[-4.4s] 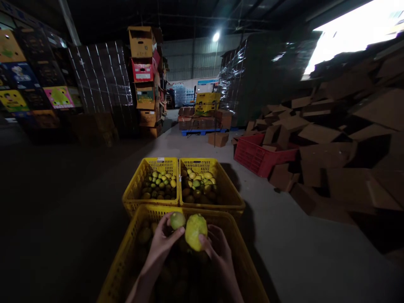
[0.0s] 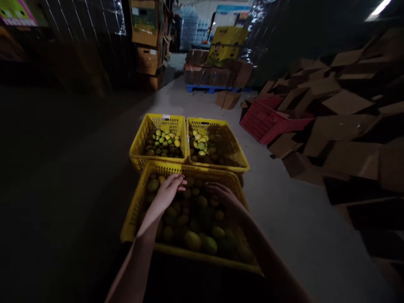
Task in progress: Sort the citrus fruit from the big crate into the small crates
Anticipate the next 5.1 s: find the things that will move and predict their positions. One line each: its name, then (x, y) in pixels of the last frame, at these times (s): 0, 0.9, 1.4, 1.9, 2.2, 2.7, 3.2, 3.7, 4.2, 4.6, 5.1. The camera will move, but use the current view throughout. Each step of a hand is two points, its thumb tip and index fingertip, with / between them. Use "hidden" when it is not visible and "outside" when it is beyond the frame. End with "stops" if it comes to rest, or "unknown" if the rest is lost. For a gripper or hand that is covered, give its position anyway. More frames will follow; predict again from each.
large yellow-green lemon: hidden hidden (250, 192) (254, 193) (231, 194) (234, 197) (242, 203) (217, 189) stops
small yellow lemon: hidden hidden hidden (204, 192) (213, 185) (216, 190) (221, 195) (202, 185) (198, 178) stops
left hand: (182, 176)/(184, 178) (187, 182)/(189, 185) (202, 200)/(201, 198) (209, 190)/(204, 190) (216, 189)/(208, 179) (216, 200)/(213, 181) (221, 205)/(220, 186) (204, 178)/(206, 186) (205, 183)/(200, 175) (206, 190)/(199, 172) (206, 188)/(201, 175)

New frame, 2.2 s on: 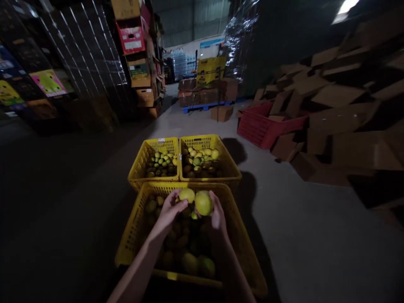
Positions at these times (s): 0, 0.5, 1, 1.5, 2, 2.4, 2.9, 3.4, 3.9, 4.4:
large yellow-green lemon: (203, 203) (204, 204) (209, 209) (191, 199) (191, 197) (189, 195) (187, 197) (185, 202) (197, 200) (193, 205)
small yellow lemon: (187, 196) (188, 199) (192, 204) (179, 197) (174, 191) (172, 193) (171, 193) (174, 195) (169, 198) (169, 202)
left hand: (187, 199)/(185, 191) (187, 209)/(186, 192) (190, 213)/(193, 196) (177, 190)/(184, 198) (177, 194)/(177, 188) (179, 201)/(175, 186) (176, 198)/(176, 188) (170, 187)/(178, 193) (167, 186)/(174, 187) (167, 188)/(173, 196)
right hand: (208, 195)/(202, 195) (209, 197)/(201, 195) (219, 202)/(204, 201) (196, 192)/(188, 193) (196, 196)/(190, 194) (185, 206)/(192, 187) (182, 209)/(191, 189) (190, 194)/(184, 198) (203, 194)/(196, 193) (190, 200)/(193, 194)

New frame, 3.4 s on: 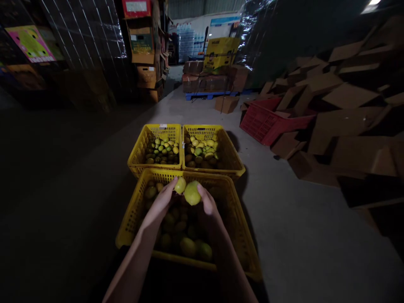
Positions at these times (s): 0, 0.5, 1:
large yellow-green lemon: (193, 193) (207, 192) (201, 197)
small yellow lemon: (180, 185) (175, 187) (174, 192)
right hand: (199, 185)/(191, 189) (214, 186)/(206, 185) (199, 192)/(201, 185)

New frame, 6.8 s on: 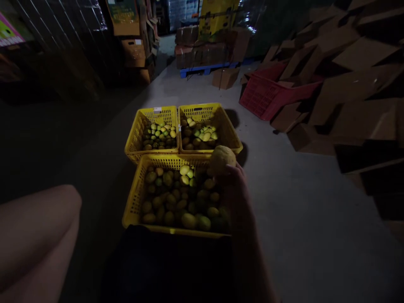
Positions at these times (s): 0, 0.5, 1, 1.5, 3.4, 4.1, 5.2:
large yellow lemon: (222, 161) (237, 166) (225, 168) (207, 167) hidden (203, 165) (201, 171)
small green lime: hidden hidden hidden (176, 158) (182, 170) (184, 164) (184, 167)
right hand: (222, 165)/(219, 157) (235, 166)/(233, 163) (222, 166)/(224, 162) (199, 175)/(211, 158) unknown

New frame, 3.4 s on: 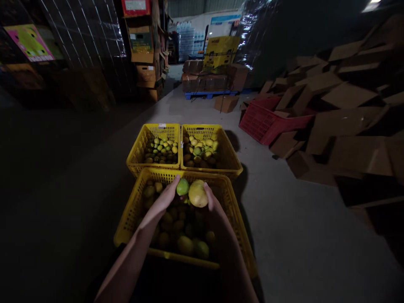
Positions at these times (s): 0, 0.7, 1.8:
left hand: (180, 176)/(188, 190) (189, 190)/(183, 173) (185, 183)/(188, 184)

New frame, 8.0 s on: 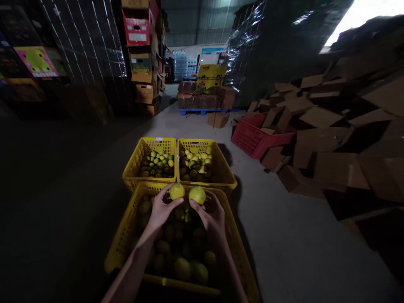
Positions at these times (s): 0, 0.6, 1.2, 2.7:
oblong yellow-green lemon: (197, 196) (210, 197) (202, 199) (201, 201)
medium yellow lemon: (177, 192) (190, 199) (185, 196) (184, 198)
left hand: (182, 198)/(176, 186) (196, 206)/(190, 193) (192, 205)/(185, 187) (186, 194)/(187, 193)
right hand: (191, 203)/(197, 193) (208, 199)/(208, 194) (194, 207)/(202, 192) (199, 203)/(199, 194)

